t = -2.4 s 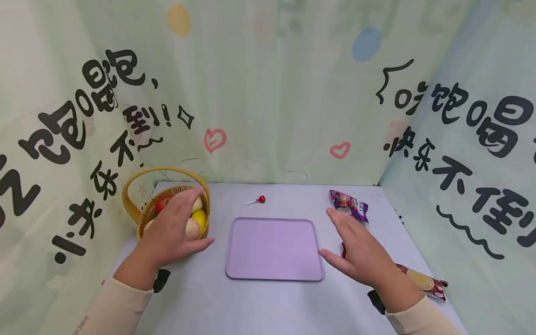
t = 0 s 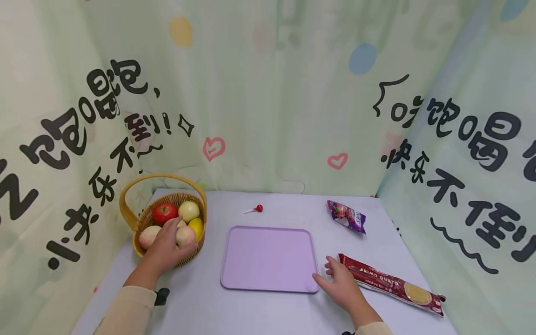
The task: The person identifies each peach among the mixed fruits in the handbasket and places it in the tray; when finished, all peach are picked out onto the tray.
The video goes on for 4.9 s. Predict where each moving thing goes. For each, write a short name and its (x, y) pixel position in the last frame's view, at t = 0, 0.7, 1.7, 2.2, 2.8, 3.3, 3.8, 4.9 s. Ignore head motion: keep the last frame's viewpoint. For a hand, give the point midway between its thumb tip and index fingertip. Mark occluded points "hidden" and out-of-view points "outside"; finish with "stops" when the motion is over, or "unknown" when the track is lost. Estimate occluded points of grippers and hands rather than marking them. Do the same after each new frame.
pale cream peach with pink blush: (185, 237) (185, 237) (186, 237) (186, 236) (190, 235) (206, 230) (224, 231) (242, 234)
left hand: (198, 228) (199, 232) (199, 234) (199, 234) (202, 231) (218, 226) (237, 228) (253, 231)
right hand: (326, 262) (320, 271) stops

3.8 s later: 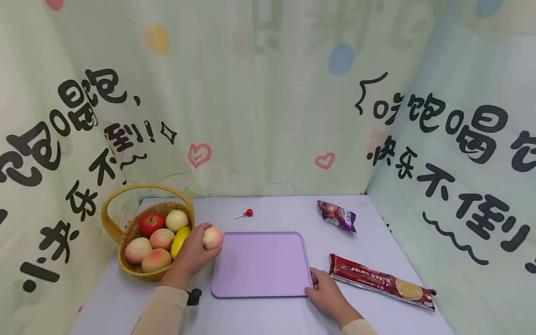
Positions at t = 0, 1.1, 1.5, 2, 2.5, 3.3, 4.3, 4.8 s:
pale cream peach with pink blush: (212, 238) (231, 240) (231, 242) (231, 244) (232, 247) (232, 255) stops
left hand: (225, 234) (244, 236) (244, 238) (244, 240) (243, 242) (236, 243) (216, 246) (201, 244)

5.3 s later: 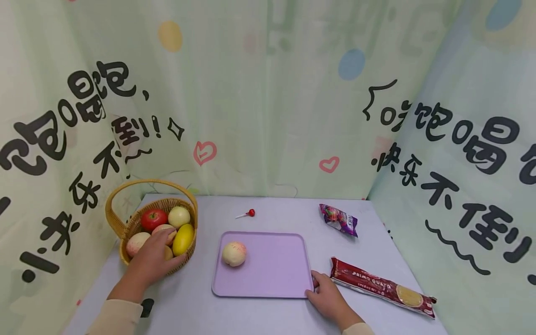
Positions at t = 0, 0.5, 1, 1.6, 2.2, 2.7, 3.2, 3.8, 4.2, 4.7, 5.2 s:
yellow-orange peach with red tip: (166, 254) (166, 254) (166, 254) (160, 254) (162, 255) (162, 255) (162, 255) (161, 252) (160, 247) (167, 239) (182, 236)
left hand: (190, 241) (181, 239) (176, 240) (174, 244) (176, 247) (176, 248) (175, 248) (171, 245) (172, 240) (180, 233) (193, 230)

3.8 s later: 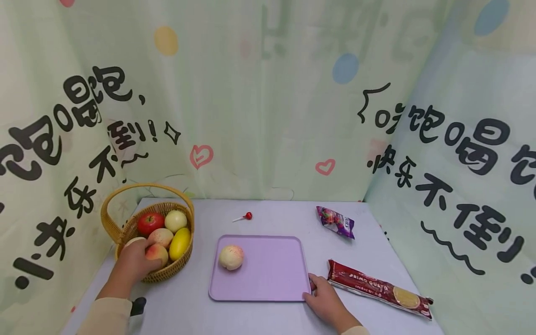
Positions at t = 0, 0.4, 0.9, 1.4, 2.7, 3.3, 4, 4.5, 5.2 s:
yellow-orange peach with red tip: (157, 256) (156, 250) (163, 243) (177, 239) (216, 238) (237, 239) (253, 245) (264, 249) (272, 252)
left hand: (168, 249) (168, 244) (176, 237) (190, 234) (230, 235) (250, 237) (264, 242) (275, 247) (284, 249)

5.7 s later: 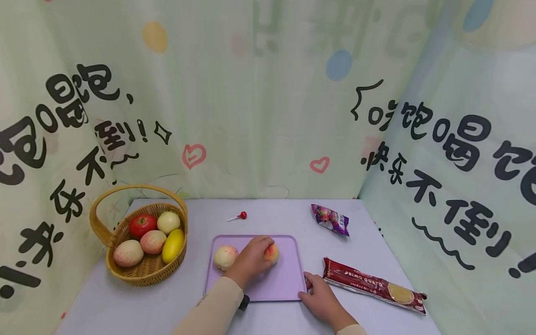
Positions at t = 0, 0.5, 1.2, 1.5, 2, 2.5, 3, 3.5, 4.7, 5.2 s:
left hand: (281, 249) (281, 246) (279, 246) (278, 246) (270, 246) (260, 251) (247, 254) (235, 249) (197, 229) (183, 225)

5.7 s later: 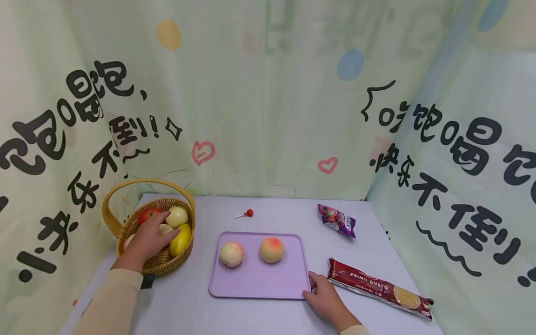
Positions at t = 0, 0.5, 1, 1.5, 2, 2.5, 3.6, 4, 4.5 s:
left hand: (185, 220) (182, 225) (179, 233) (177, 236) (177, 235) (177, 234) (176, 228) (174, 225) (173, 224)

